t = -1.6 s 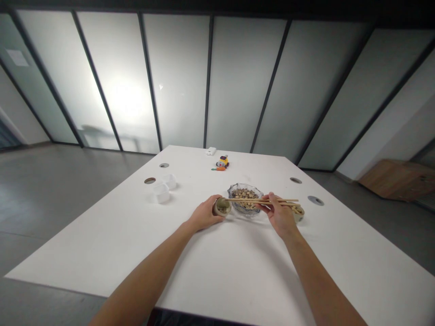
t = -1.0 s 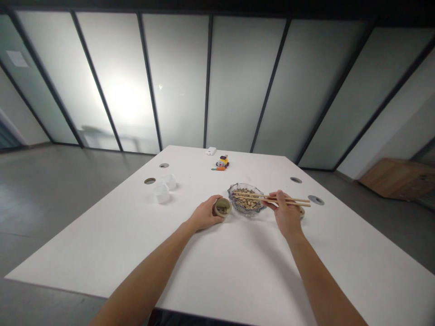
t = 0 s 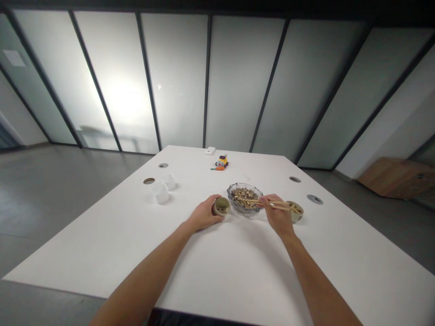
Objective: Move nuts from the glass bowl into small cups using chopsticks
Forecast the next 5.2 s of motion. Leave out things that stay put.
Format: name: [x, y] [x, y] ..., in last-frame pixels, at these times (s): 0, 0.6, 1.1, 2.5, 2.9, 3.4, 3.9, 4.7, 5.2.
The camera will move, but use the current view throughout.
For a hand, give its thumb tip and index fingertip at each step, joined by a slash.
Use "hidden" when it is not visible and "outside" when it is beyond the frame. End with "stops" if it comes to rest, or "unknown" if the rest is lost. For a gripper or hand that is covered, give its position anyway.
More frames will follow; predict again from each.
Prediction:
right hand: [262, 197]/[259, 204] [274, 190]/[269, 196] [278, 190]/[273, 196] [277, 190]/[271, 197] [268, 192]/[265, 200] [268, 193]/[264, 199] [267, 193]/[264, 199] [262, 195]/[260, 202] [274, 191]/[268, 197]

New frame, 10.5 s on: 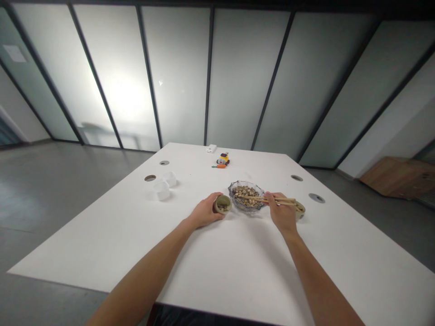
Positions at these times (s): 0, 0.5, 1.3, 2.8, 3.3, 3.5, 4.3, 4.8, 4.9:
pair of wooden chopsticks: [268, 200] [272, 199] [278, 198] [269, 200] [272, 198] [271, 198] [266, 200] stops

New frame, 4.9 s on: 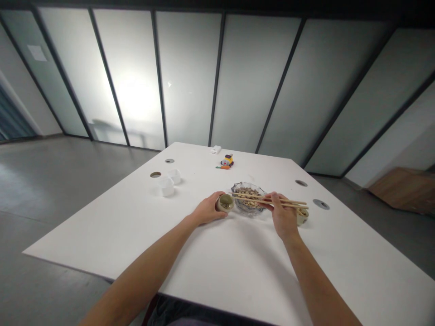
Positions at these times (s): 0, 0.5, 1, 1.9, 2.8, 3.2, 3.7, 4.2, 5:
pair of wooden chopsticks: [270, 201] [276, 203] [273, 204] [280, 200] [272, 204] [271, 204] [272, 204] [276, 203] [277, 202]
right hand: [274, 192]/[267, 198] [270, 195]/[267, 201] [267, 197]/[264, 203] [278, 192]/[273, 196] [268, 196]/[263, 200] [267, 196]/[263, 201] [267, 196]/[263, 200] [269, 195]/[267, 199] [271, 195]/[269, 197]

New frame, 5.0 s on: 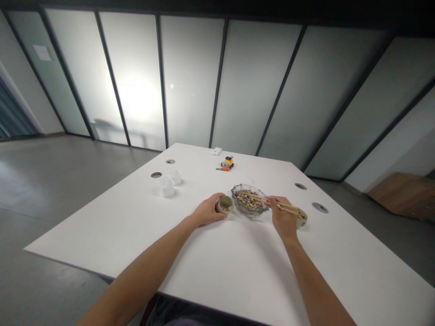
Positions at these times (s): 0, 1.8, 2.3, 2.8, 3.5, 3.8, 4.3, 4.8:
pair of wooden chopsticks: [276, 205] [273, 204] [264, 204] [269, 205] [277, 204] [266, 203] [286, 240] [269, 234]
small tan nut: hidden hidden [227, 203] [228, 236] stops
right hand: [270, 197]/[268, 199] [269, 198]/[266, 202] [270, 196]/[266, 201] [266, 198]/[261, 200] [274, 196]/[268, 199] [270, 197]/[265, 202] [278, 233]/[275, 240] [261, 230]/[261, 239]

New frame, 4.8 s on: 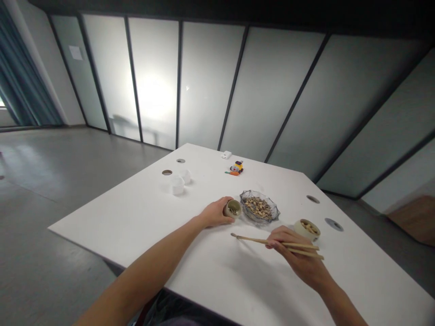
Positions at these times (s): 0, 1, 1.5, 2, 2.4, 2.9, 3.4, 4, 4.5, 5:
pair of wooden chopsticks: [278, 244] [272, 231] [269, 233] [277, 230] [272, 229] [271, 230] [285, 219] stops
small tan nut: [237, 237] [237, 237] [232, 230] [233, 228] [233, 228] [233, 228] hidden hidden hidden hidden
right hand: [270, 240]/[269, 249] [267, 224]/[265, 230] [261, 229]/[261, 234] [270, 222]/[268, 228] [263, 224]/[262, 226] [265, 223]/[264, 228] [284, 216]/[277, 215] [278, 214]/[277, 217] [277, 215]/[275, 218] unknown

